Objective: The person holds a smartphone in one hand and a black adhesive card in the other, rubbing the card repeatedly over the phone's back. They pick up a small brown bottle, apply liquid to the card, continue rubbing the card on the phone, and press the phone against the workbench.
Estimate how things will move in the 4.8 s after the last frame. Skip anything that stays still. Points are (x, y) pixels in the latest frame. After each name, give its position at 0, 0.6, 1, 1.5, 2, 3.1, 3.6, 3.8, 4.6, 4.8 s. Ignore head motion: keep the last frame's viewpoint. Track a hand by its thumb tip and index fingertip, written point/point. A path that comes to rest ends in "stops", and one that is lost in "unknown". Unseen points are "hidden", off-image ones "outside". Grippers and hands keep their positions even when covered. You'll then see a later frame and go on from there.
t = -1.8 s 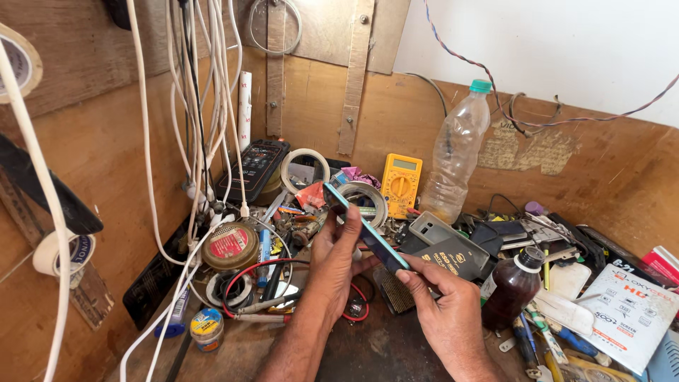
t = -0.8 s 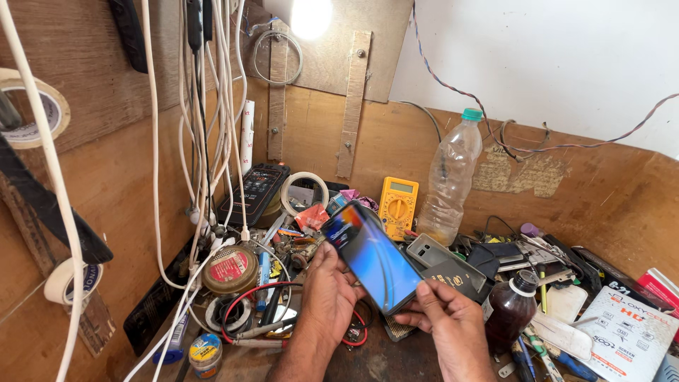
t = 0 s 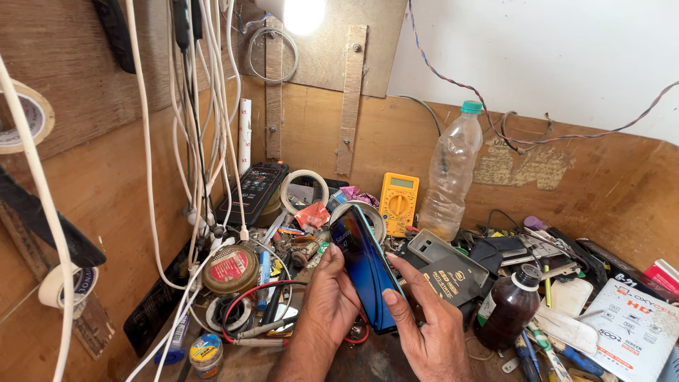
turquoise smartphone: (368, 268) (375, 270) (377, 269) (381, 271) (377, 265) (388, 260) (357, 250) (350, 248) (352, 260) (357, 262)
black card with gold lettering: (446, 282) (446, 282) (446, 282) (446, 282) (446, 282) (446, 282) (446, 282) (446, 282) (448, 262) (433, 258)
left hand: (335, 245)/(343, 237) (338, 246)/(349, 236) (341, 246)/(347, 237) (338, 244)/(356, 237) (320, 232)/(354, 226) (329, 222)/(373, 225) (361, 235)/(360, 232) (352, 234)/(352, 239) (314, 225)/(354, 226) (320, 233)/(364, 232)
right hand: (390, 291)/(396, 257) (399, 277)/(397, 252) (406, 274)/(401, 250) (412, 273)/(401, 256) (420, 271)/(400, 270) (431, 274)/(412, 267) (429, 288)/(427, 295) (437, 301)/(444, 339) (455, 287)/(445, 281) (442, 281)/(434, 274)

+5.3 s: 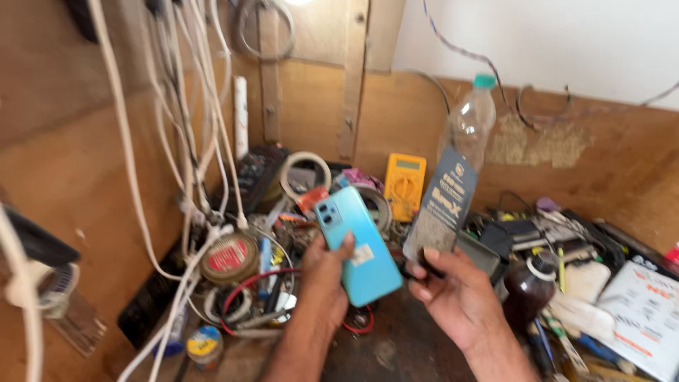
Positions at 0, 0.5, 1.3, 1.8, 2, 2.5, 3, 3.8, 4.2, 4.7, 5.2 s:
turquoise smartphone: (359, 246) (362, 246) (369, 251) (369, 252) (369, 253) (372, 257) (378, 265) (376, 264) (376, 263) (373, 261) (366, 258)
black card with gold lettering: (443, 207) (467, 227) (485, 227) (485, 229) (486, 229) (487, 232) (505, 234) (501, 236) (501, 244) (494, 247) (475, 255)
left hand: (351, 236)/(350, 224) (355, 230)/(355, 216) (364, 237)/(365, 219) (366, 239)/(366, 221) (366, 239)/(366, 222) (371, 244)/(370, 227) (380, 248)/(380, 233) (378, 248)/(377, 233) (376, 247)/(374, 231) (373, 247)/(370, 230) (364, 244)/(363, 225)
right hand: (429, 255)/(426, 243) (425, 245)/(426, 239) (406, 256)/(411, 245) (405, 259)/(405, 256) (407, 259)/(407, 254) (402, 263)/(407, 262) (413, 253)/(415, 252) (412, 258)/(414, 257) (411, 266)/(412, 267) (407, 275)/(409, 271) (402, 281)/(404, 278)

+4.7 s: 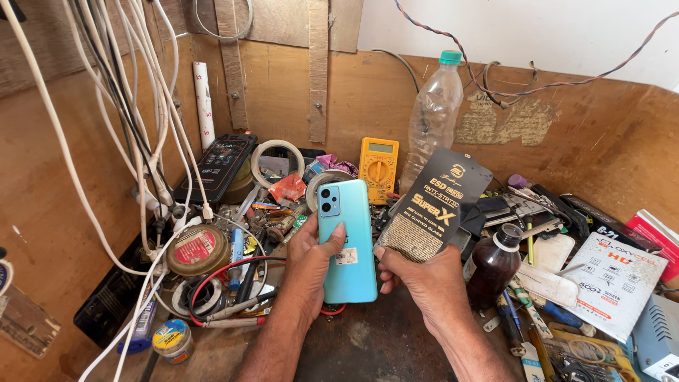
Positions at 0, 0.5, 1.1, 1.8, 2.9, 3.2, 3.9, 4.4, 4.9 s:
turquoise smartphone: (347, 241) (340, 238) (333, 233) (352, 250) (360, 274) (356, 266) (293, 233) (308, 241) (347, 272)
black card with gold lettering: (435, 207) (426, 212) (421, 217) (456, 209) (448, 189) (452, 195) (359, 254) (350, 218) (447, 209)
left hand: (345, 226)/(343, 210) (336, 224)/(336, 206) (326, 221)/(325, 208) (352, 230)/(354, 214) (360, 234)/(345, 209) (345, 225)/(334, 208) (263, 200)/(268, 184) (280, 203)/(289, 188) (337, 229)/(331, 215)
right hand: (379, 252)/(381, 249) (374, 258)/(377, 255) (373, 269)/(376, 264) (394, 239)/(394, 239) (394, 218)/(395, 209) (398, 216)/(403, 210) (344, 291)/(333, 284) (326, 252)/(318, 246) (401, 228)/(399, 222)

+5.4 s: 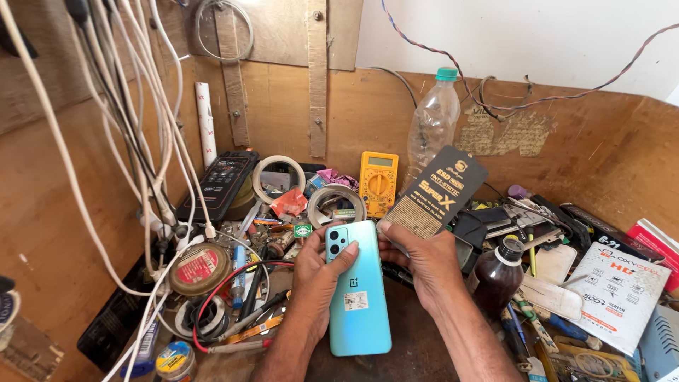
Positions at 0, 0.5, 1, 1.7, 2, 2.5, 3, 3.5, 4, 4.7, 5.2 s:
black card with gold lettering: (433, 195) (435, 199) (438, 195) (439, 193) (436, 191) (428, 194) (429, 188) (427, 192) (429, 204) (428, 214) (428, 217)
right hand: (385, 226)/(387, 221) (386, 226)/(387, 221) (388, 225)/(388, 220) (389, 225)/(388, 223) (388, 228)/(389, 226) (386, 233)/(387, 232) (387, 228)/(388, 228) (386, 234)/(387, 234) (390, 244)/(393, 224) (387, 255)/(388, 247) (387, 256)/(387, 245)

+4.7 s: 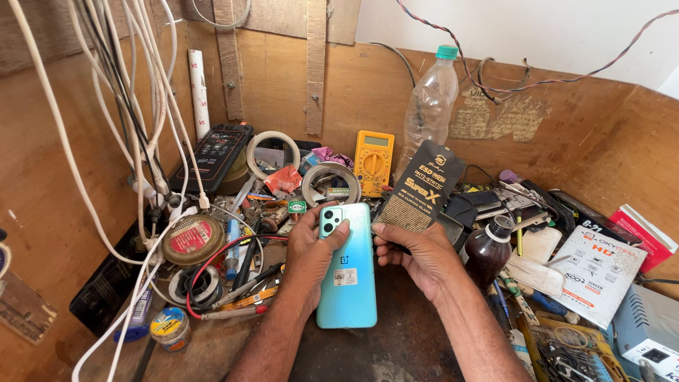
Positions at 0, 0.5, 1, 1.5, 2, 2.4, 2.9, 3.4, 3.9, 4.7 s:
black card with gold lettering: (420, 189) (421, 192) (423, 190) (426, 187) (427, 183) (427, 181) (427, 179) (404, 187) (401, 202) (395, 203)
left hand: (347, 225)/(336, 207) (346, 223)/(334, 206) (347, 224)/(337, 206) (349, 225)/(341, 207) (351, 226)/(342, 206) (352, 226)/(344, 207) (353, 227)/(344, 208) (352, 229)/(337, 209) (353, 235)/(340, 217) (352, 237)/(343, 221)
right hand: (379, 227)/(381, 220) (379, 229)/(379, 219) (378, 227)/(381, 222) (378, 225)/(381, 220) (379, 221)/(382, 218) (378, 219)/(383, 205) (378, 218)/(382, 214) (390, 212)/(387, 219) (410, 229)/(431, 226) (450, 262)/(498, 243)

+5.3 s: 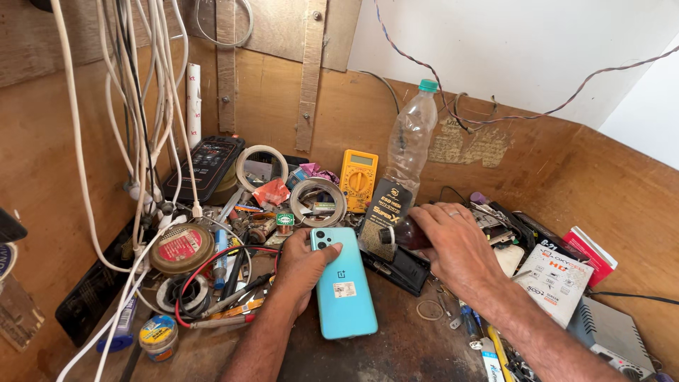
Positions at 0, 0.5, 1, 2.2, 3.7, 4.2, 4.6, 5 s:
small brown bottle: (419, 232) (400, 224) (397, 223) (481, 234) (473, 227) stops
right hand: (427, 251)/(412, 212) (424, 236)/(398, 205) (420, 232)/(397, 202) (459, 234)/(491, 234) (395, 231)/(394, 245) (396, 224)/(396, 239) stops

